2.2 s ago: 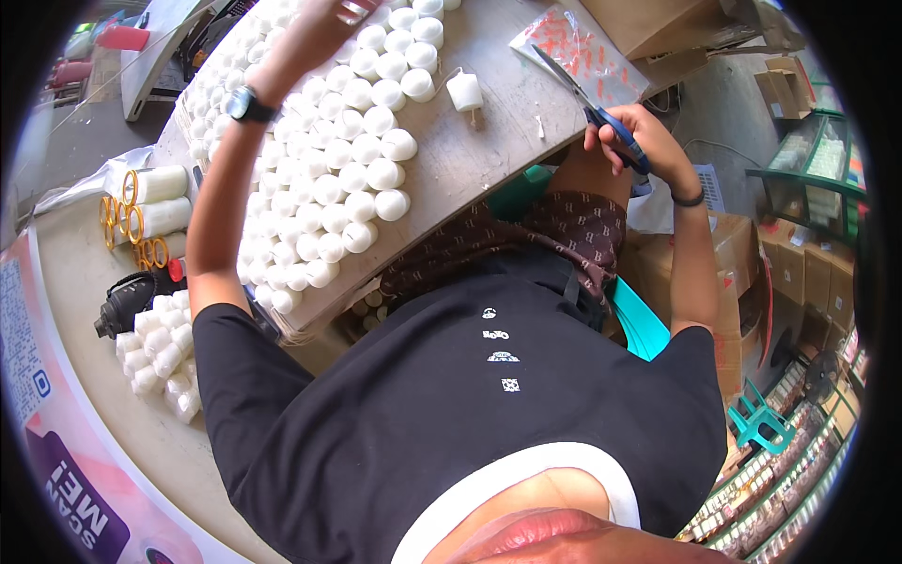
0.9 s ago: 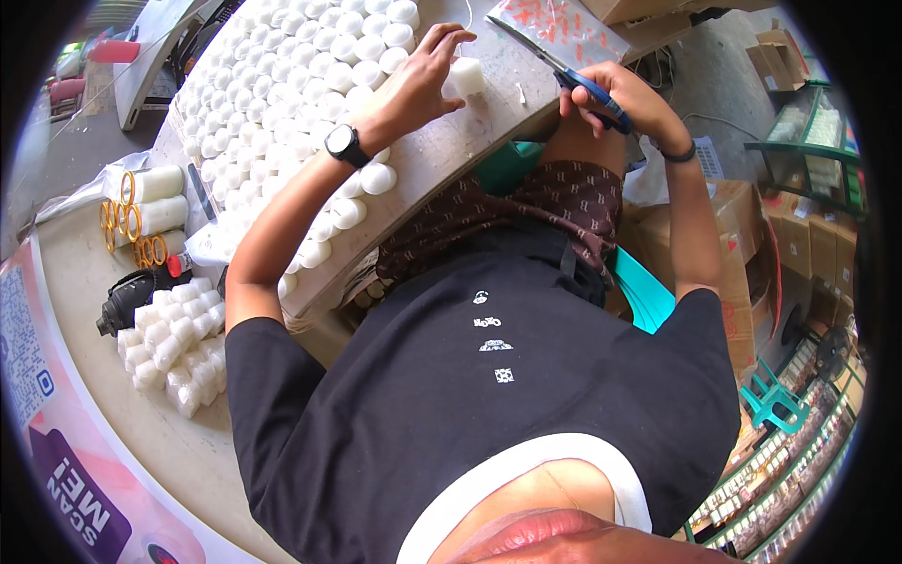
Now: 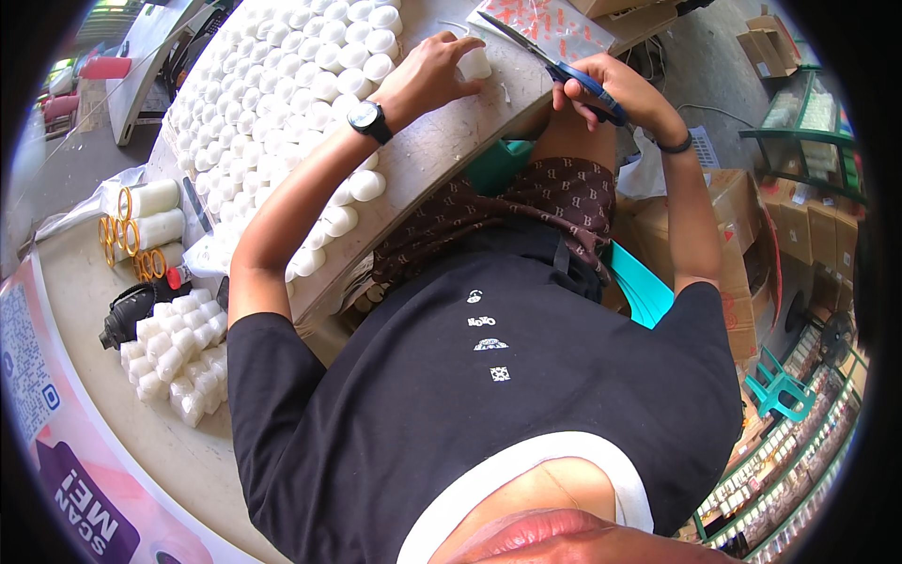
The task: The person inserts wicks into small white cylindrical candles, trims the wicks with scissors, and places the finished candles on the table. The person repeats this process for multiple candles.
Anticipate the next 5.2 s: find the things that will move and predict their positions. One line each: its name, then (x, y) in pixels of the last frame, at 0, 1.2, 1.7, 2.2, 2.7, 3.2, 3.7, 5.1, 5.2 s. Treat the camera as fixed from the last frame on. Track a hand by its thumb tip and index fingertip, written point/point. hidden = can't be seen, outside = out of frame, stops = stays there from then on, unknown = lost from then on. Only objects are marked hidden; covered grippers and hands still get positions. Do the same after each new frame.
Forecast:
blue-handled scissors: (555, 68) (520, 88) (505, 82) (463, 42) stops
small white candle: (474, 62) (447, 94) (457, 92) (464, 102) (492, 100) (484, 101) hidden (437, 83) (388, 65)
left hand: (481, 80)/(483, 41) (430, 114)/(478, 82) (445, 110)/(482, 76) (457, 122)/(480, 58) (433, 101)/(427, 38) (478, 90)/(493, 61) (497, 79)/(518, 66) (469, 105)/(463, 50) (422, 83)/(410, 38)
right hand: (557, 89)/(564, 108) (526, 109)/(536, 118) (503, 102)/(520, 113) (480, 96)/(448, 63) (507, 94)/(472, 89) (502, 109)/(489, 100) (475, 113)/(477, 96) (477, 57)/(480, 62) (497, 34)/(503, 40)

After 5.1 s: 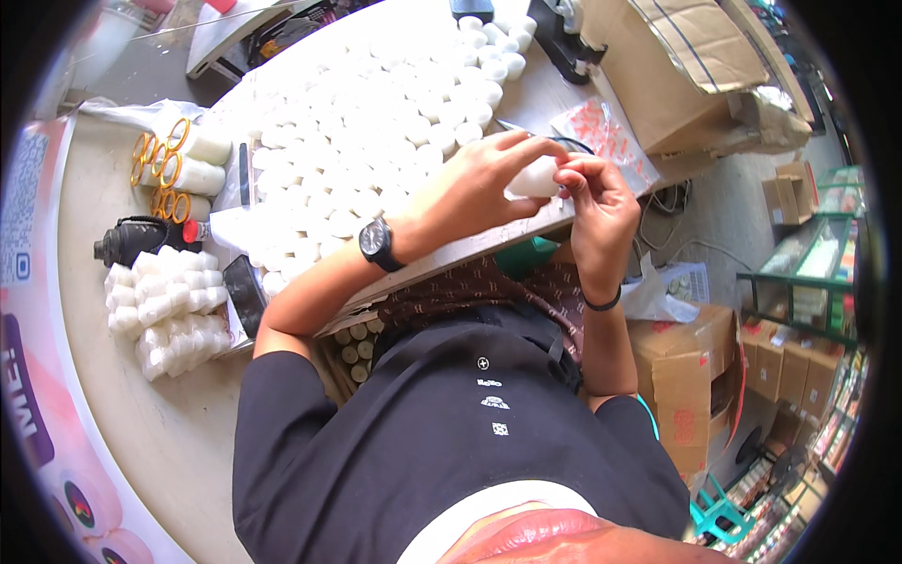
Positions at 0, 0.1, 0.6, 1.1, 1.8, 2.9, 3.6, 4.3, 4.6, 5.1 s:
small white candle: (534, 178) (502, 145) outside hidden hidden hidden hidden hidden hidden hidden
small white candle: hidden hidden hidden hidden hidden (486, 89) (533, 100) (573, 128) stops
short white wick piece: hidden hidden (577, 191) (604, 175) hidden hidden hidden (609, 159) (641, 203) (653, 200)
left hand: (547, 203)/(561, 159) (516, 169)/(524, 130) outside outside (529, 164)/(523, 159) (499, 92)/(478, 66) (535, 92)/(520, 88) (554, 95)/(565, 112) (558, 96)/(565, 116) (558, 101)/(569, 126)
right hand: (567, 167)/(566, 171) (591, 157)/(591, 162) (593, 187)/(598, 192) (602, 187)/(604, 196) (546, 163)/(555, 133) (612, 155)/(593, 154) (607, 175)/(603, 170) (608, 175)/(616, 173) (670, 176)/(650, 165) (677, 183)/(661, 168)

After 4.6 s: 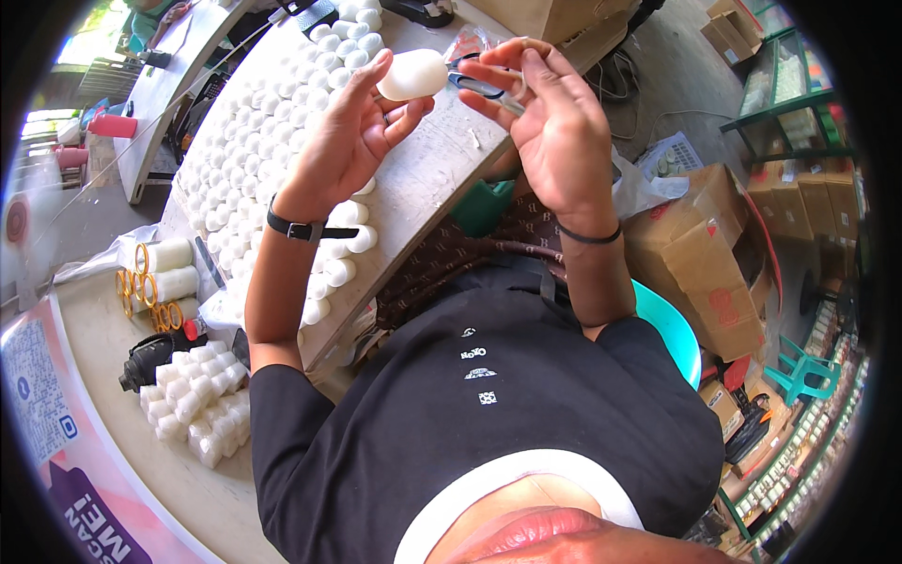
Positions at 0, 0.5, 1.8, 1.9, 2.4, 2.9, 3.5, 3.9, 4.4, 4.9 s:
small white candle: (413, 75) (415, 79) (419, 96) (414, 92) (418, 96) (434, 107) (444, 102) (443, 114) (437, 133) (426, 131)
short white wick piece: (513, 102) (524, 91) (480, 98) (469, 93) (459, 103) (476, 112) (450, 108) (433, 106) (414, 104) (405, 101)
left hand: (373, 59)/(410, 67) (372, 64)/(417, 74) (389, 88)/(409, 79) (384, 85)/(404, 76) (389, 90)/(405, 74) (402, 96)/(427, 81) (416, 88)/(455, 80) (422, 89)/(460, 89) (421, 118)/(451, 115) (398, 113)/(445, 113)
right hand: (530, 57)/(499, 59) (543, 59)/(514, 55) (457, 111)/(469, 67) (466, 109)/(485, 64) (468, 114)/(497, 61) (465, 121)/(471, 80) (459, 130)/(468, 94) (455, 148)/(465, 84) (435, 169)/(435, 101) (474, 137)/(443, 88)

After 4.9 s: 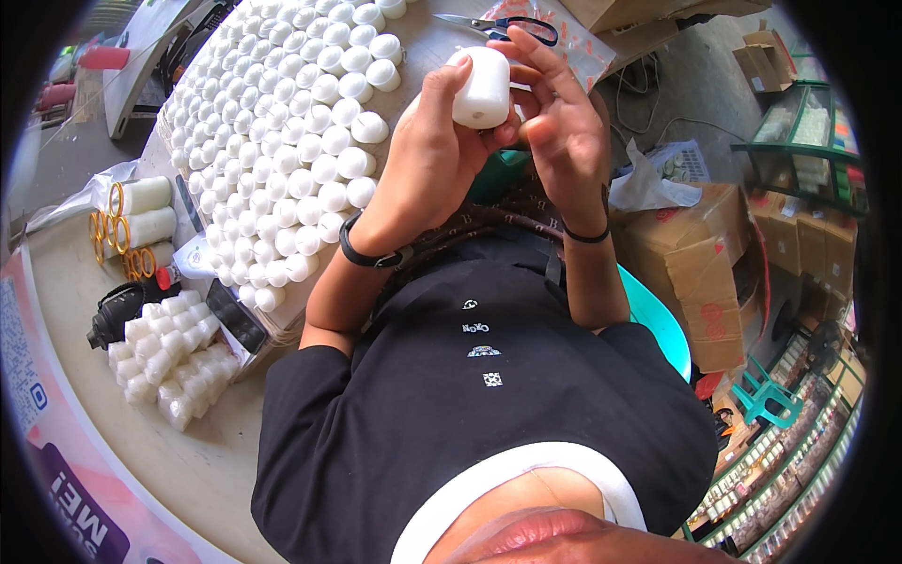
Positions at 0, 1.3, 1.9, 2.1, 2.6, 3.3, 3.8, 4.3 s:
small white candle: (481, 87) (457, 111) (391, 84) (343, 17) outside hidden hidden hidden
short white wick piece: (461, 48) (484, 78) (388, 57) outside hidden hidden hidden hidden
long white wick string: hidden hidden hidden hidden hidden hidden (284, 328) (267, 316)
left hand: (453, 60)/(500, 72) (485, 136)/(464, 75) (435, 105)/(364, 71) (423, 114)/(336, 97) (477, 162)/(425, 142) (308, 199)/(274, 184) (263, 308)/(261, 317) (244, 300)/(244, 305)
right hand: (544, 109)/(509, 44) (507, 65)/(482, 56) (393, 46)/(391, 54) outside outside outside (434, 14)/(429, 15) (455, 31)/(449, 31)

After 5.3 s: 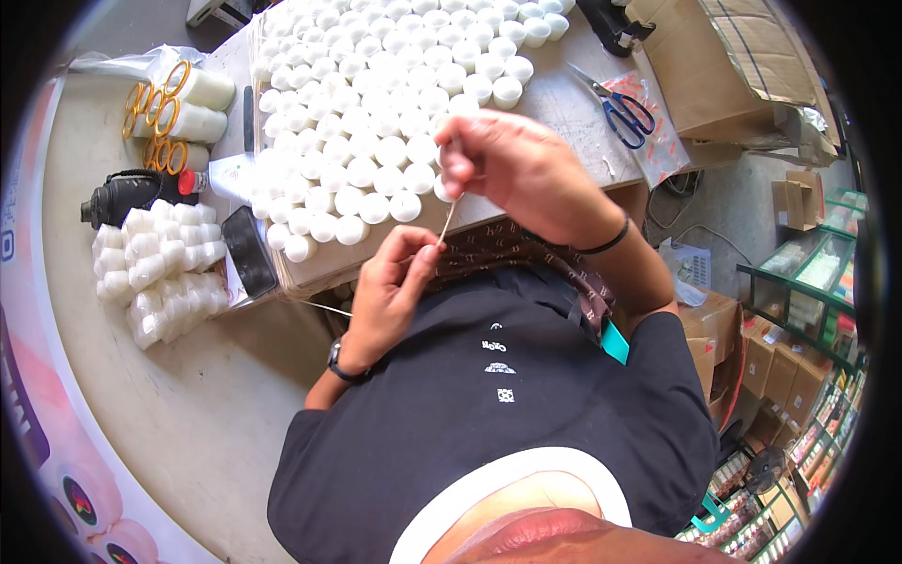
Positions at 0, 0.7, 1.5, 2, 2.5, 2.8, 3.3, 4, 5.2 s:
long white wick string: (445, 230) (479, 169) (549, 156) (567, 227) (552, 227) (547, 231) (544, 227) (541, 230) (543, 237)
left hand: (432, 253)/(435, 252) (228, 313)/(228, 318) (519, 72)/(536, 60) (569, 151)/(565, 157) (569, 150)/(591, 134) (579, 151)/(585, 134) (563, 145)/(563, 145) (554, 142)/(561, 125) (530, 141)/(522, 136)
right hand: (476, 112)/(440, 145) (716, 79)/(716, 82) (539, 178)/(502, 198) (582, 161)/(571, 151) (602, 157)/(590, 142) (594, 147)/(582, 143) (591, 143)/(593, 136) (577, 144)/(589, 135) (588, 169)/(597, 163)

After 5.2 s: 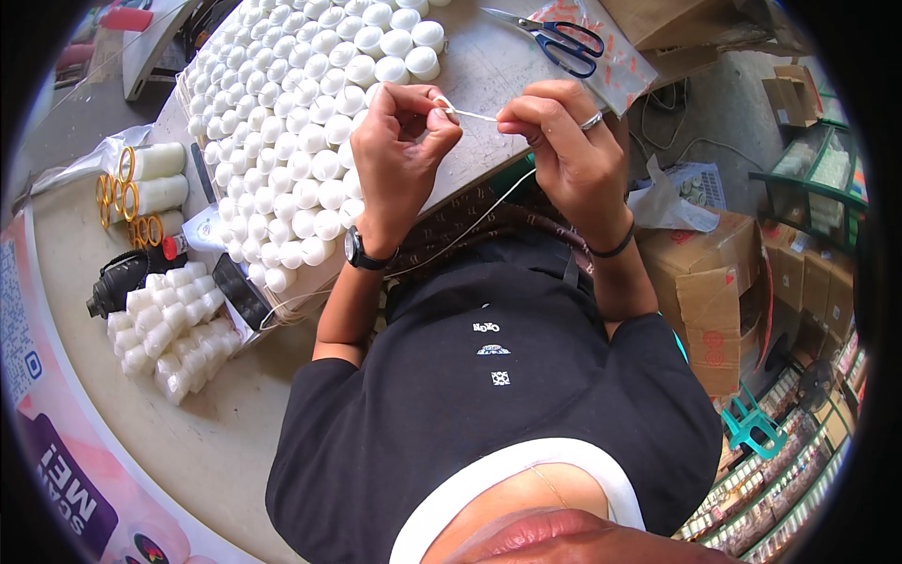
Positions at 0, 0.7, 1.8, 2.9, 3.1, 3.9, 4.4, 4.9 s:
long white wick string: (486, 213) (478, 218) (471, 219) (472, 216) (470, 216) (464, 218) stops
left hand: (446, 112)/(433, 110) (438, 109)/(418, 110) (432, 118)/(423, 105) (457, 119)/(454, 109) (459, 124)/(453, 113) (424, 110)/(447, 108) (452, 133)/(452, 108) (442, 132)/(445, 120)
right hand: (515, 122)/(515, 114) (460, 116)/(459, 99) (469, 132)/(470, 115) (479, 116)/(471, 91) (478, 111)/(469, 98) (467, 130)/(465, 116) (470, 142)/(472, 126) (465, 138)/(469, 126)

